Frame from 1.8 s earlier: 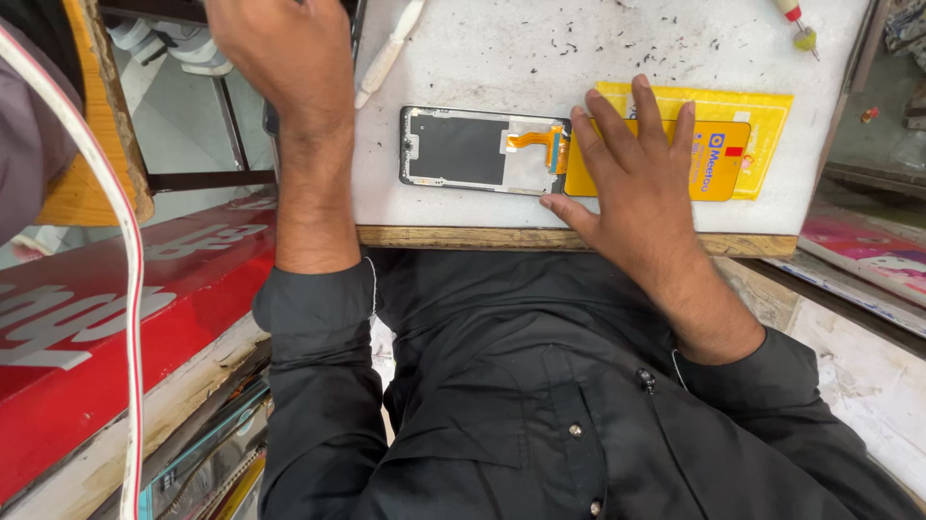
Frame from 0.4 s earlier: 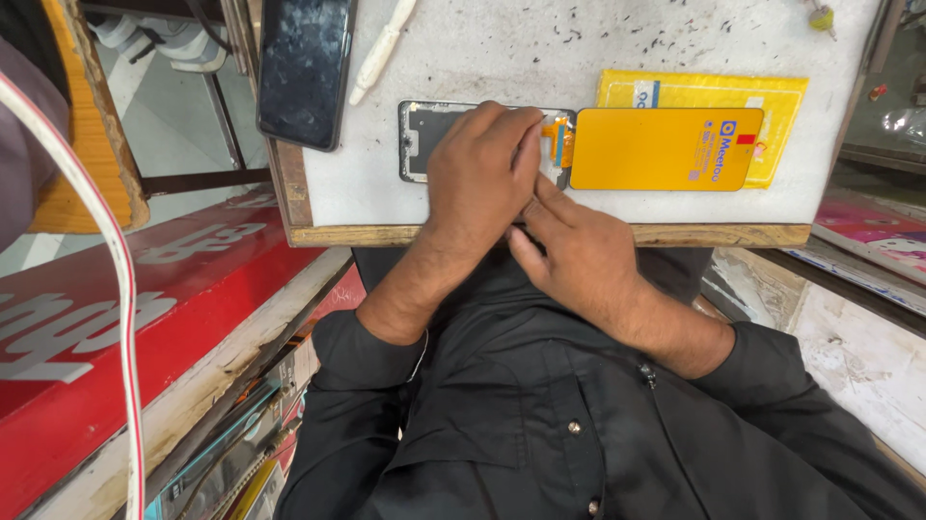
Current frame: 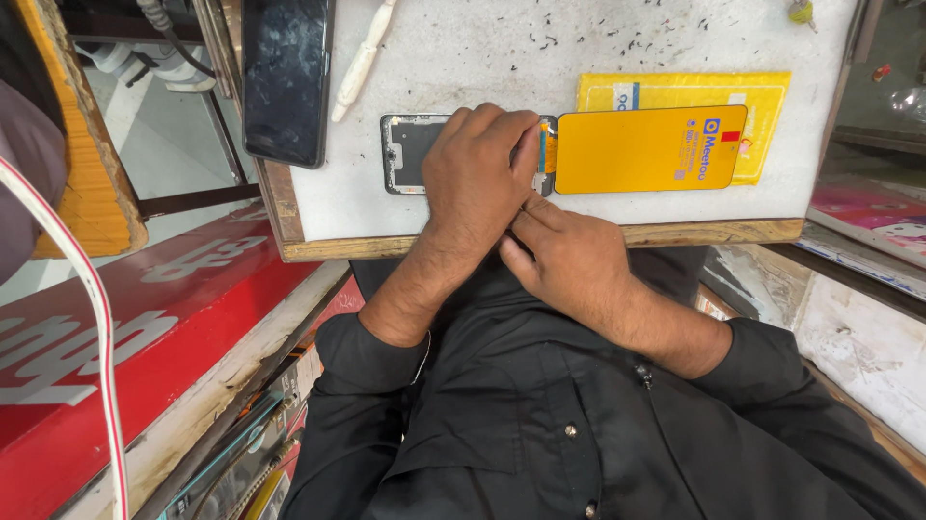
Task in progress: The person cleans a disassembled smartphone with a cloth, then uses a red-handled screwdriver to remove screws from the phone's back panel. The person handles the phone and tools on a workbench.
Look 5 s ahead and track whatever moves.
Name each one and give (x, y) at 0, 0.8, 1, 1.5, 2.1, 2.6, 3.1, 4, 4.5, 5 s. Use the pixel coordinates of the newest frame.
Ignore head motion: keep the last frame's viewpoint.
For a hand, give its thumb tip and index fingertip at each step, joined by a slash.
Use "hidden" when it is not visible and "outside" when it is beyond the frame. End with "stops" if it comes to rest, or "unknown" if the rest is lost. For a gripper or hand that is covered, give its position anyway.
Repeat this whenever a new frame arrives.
disassembled phone frame: (414, 152) (461, 156) stops
left hand: (535, 132)/(528, 118) (382, 132)/(377, 131) (407, 133)/(401, 134) (415, 129)/(411, 132) (370, 153)/(365, 154) (429, 244)/(428, 232) (366, 189)/(370, 179) (374, 191)/(383, 178) (388, 189)/(399, 180) (379, 193)/(390, 180)
right hand: (505, 246)/(507, 217) (499, 240)/(496, 201) (498, 239)/(494, 201) (499, 240)/(495, 205) (499, 242)/(492, 205) (515, 257)/(519, 249) (554, 209)/(539, 117) (552, 203)/(545, 121) (552, 201)/(547, 122) (553, 201)/(554, 125)

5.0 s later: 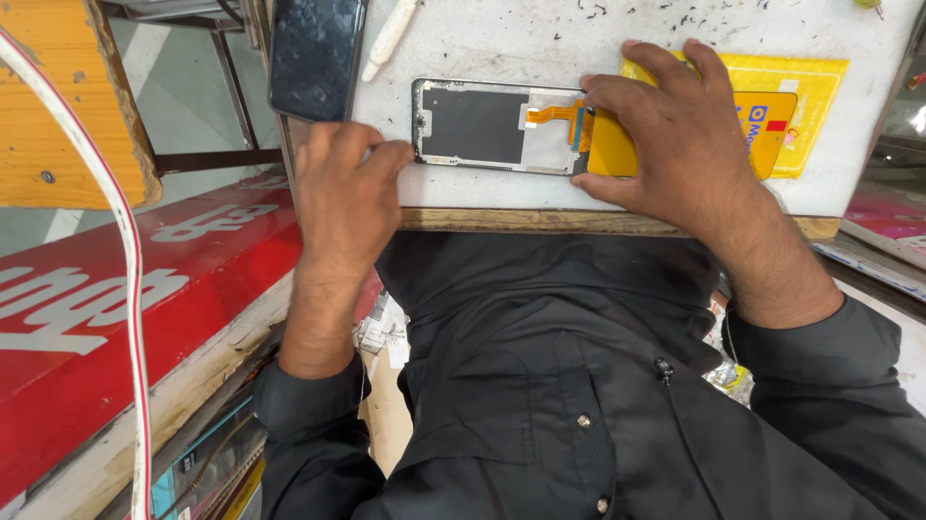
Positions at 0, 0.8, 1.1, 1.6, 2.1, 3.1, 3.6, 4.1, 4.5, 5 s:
patterned cleaning cloth: hidden hidden hidden hidden hidden hidden hidden hidden (575, 241) (372, 151)
left hand: (406, 161)/(419, 149) (415, 157)/(421, 149) (408, 156)/(413, 151) (507, 177)/(531, 159) (531, 182)/(556, 162) (351, 21)/(348, 26) outside unknown
right hand: (584, 180)/(593, 99) (581, 181)/(590, 100) (582, 181)/(589, 99) (580, 181)/(593, 100) (583, 180)/(595, 107) (586, 185)/(591, 117) (805, 103)/(796, 121) (898, 99)/(856, 81) (679, 251)/(694, 160) (503, 243)/(488, 217)

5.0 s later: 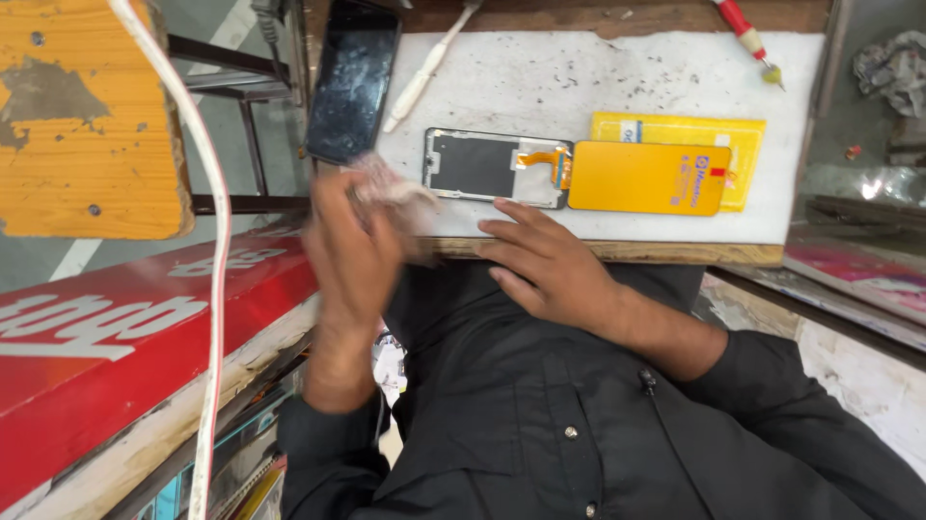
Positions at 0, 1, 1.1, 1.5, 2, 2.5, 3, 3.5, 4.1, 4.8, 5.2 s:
yellow-backed replacement phone screen: (648, 178) (648, 178) (648, 178) (648, 178) (648, 178) (648, 178) (651, 182) (641, 189) (482, 136) (395, 146) (386, 141)
patterned cleaning cloth: (385, 194) (401, 51) (379, 63) (467, 315) (543, 208) (504, 198) (577, 301) (526, 254) (460, 222) (397, 243) (512, 292)
left hand: (371, 194)/(358, 165) (387, 116)/(406, 108) (375, 118)/(387, 106) (447, 302)/(457, 278) (521, 248)/(533, 219) (502, 227)/(525, 201) (589, 308)/(582, 285) (629, 235)/(646, 202) (480, 183)/(475, 186) (384, 178)/(386, 168) (495, 242)/(510, 228)
right hand: (497, 277)/(485, 252) (488, 275)/(475, 243) (489, 278)/(476, 251) (478, 326)/(453, 256) (597, 229)/(584, 203) (669, 234)/(663, 219) (665, 231)/(677, 184) (672, 239)/(683, 164) (643, 164)/(667, 86) (591, 216)/(588, 170) (513, 306)/(500, 284)

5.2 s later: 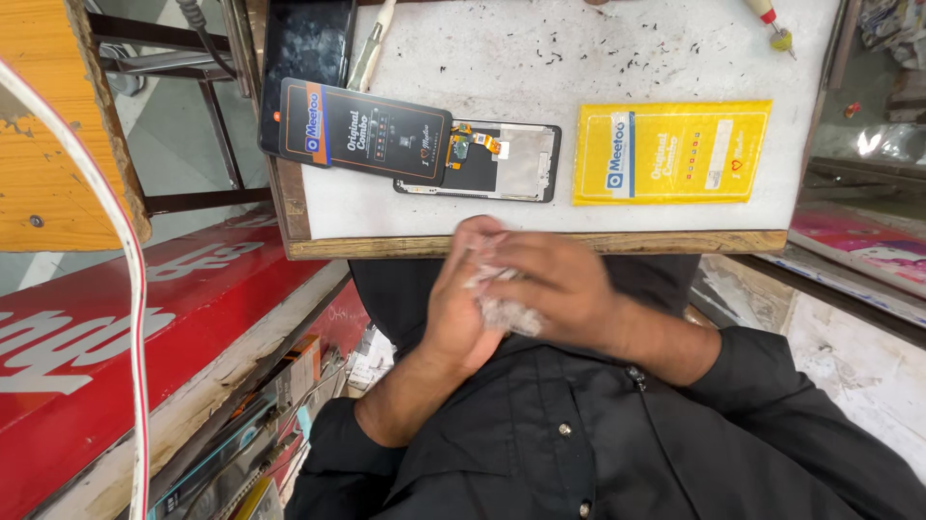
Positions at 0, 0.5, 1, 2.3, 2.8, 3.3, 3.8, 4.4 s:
yellow-backed replacement phone screen: (359, 131) (370, 140) (368, 140) (379, 141) (375, 145) (380, 160) (374, 160) (367, 117)
patterned cleaning cloth: (499, 293) (537, 157) (494, 197) (589, 302) (695, 191) (528, 112) (580, 97) (584, 229)
disassembled phone frame: (480, 160) (502, 176) (503, 163) (491, 164) stops
left hand: (481, 240)/(497, 223) (488, 209)/(514, 99) (472, 193)/(507, 100) (569, 279)/(572, 241) (411, 210)/(403, 109) (404, 206)/(399, 123) (411, 202)/(407, 115) (510, 248)/(511, 158)
right hand: (501, 307)/(486, 287) (564, 158)/(532, 132) (514, 235)/(483, 208) (559, 312)/(566, 256) (666, 190)/(715, 164) (538, 139)/(533, 78) (595, 123)/(587, 80) (610, 233)/(612, 186)

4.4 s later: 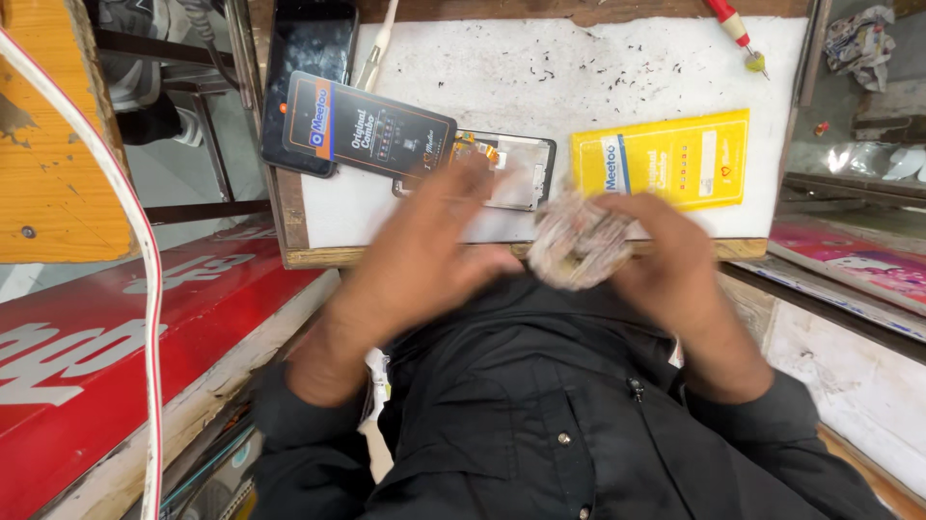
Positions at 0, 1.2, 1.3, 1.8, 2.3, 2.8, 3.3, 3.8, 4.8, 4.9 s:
yellow-backed replacement phone screen: (366, 129) (366, 129) (378, 144) (359, 150) (359, 160) (377, 158) (387, 181) (425, 178) (631, 198) (625, 200)
patterned cleaning cloth: (579, 241) (603, 211) (602, 199) (524, 191) (512, 235) (680, 193) (716, 220) (481, 221) (571, 238) (580, 254)
disassembled phone frame: (489, 162) (489, 162) (489, 162) (476, 187) (481, 187) (483, 168) stops
left hand: (508, 260)/(509, 173) (493, 237)/(493, 177) (449, 224)/(459, 141) (428, 214)/(453, 133) (427, 201)/(457, 138) (418, 221)/(432, 120) (373, 223)/(373, 137) (431, 199)/(466, 139) (560, 264)/(555, 239) (560, 285)/(558, 264)
right hand: (604, 246)/(606, 200) (591, 223)/(602, 197) (588, 212)/(590, 182) (550, 209)/(523, 196) (537, 240)/(510, 219) (663, 205)/(689, 164) (728, 222)/(706, 201) (452, 252)/(470, 100) (586, 236)/(625, 140) (602, 248)/(628, 148)

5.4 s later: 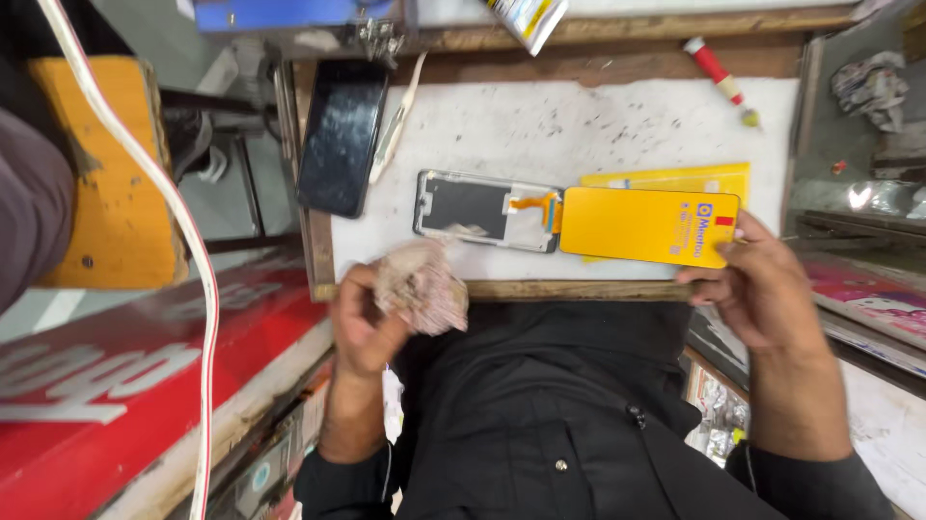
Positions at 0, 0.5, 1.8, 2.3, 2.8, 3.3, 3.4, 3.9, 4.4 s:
yellow-backed replacement phone screen: (648, 227) (629, 230) (620, 236) (631, 236) stops
patterned cleaning cloth: (421, 286) (528, 178) (362, 294) (499, 254) (491, 260) (437, 234) (450, 299) (512, 330) (494, 361)
left hand: (407, 314)/(394, 288) (498, 207)/(526, 188) (355, 272)/(371, 277) (488, 265)/(495, 242) (469, 273)/(477, 249) (414, 249)/(422, 232) (434, 297)/(446, 286) (491, 338)/(493, 300) (506, 364)/(496, 338)
right hand: (726, 248)/(708, 217) (622, 261)/(639, 211) (635, 282)/(628, 197) (515, 327)/(506, 287) (522, 318)/(511, 281) (510, 326)/(501, 281) (512, 322)/(502, 278) (536, 317)/(526, 299) (515, 363)/(512, 316)

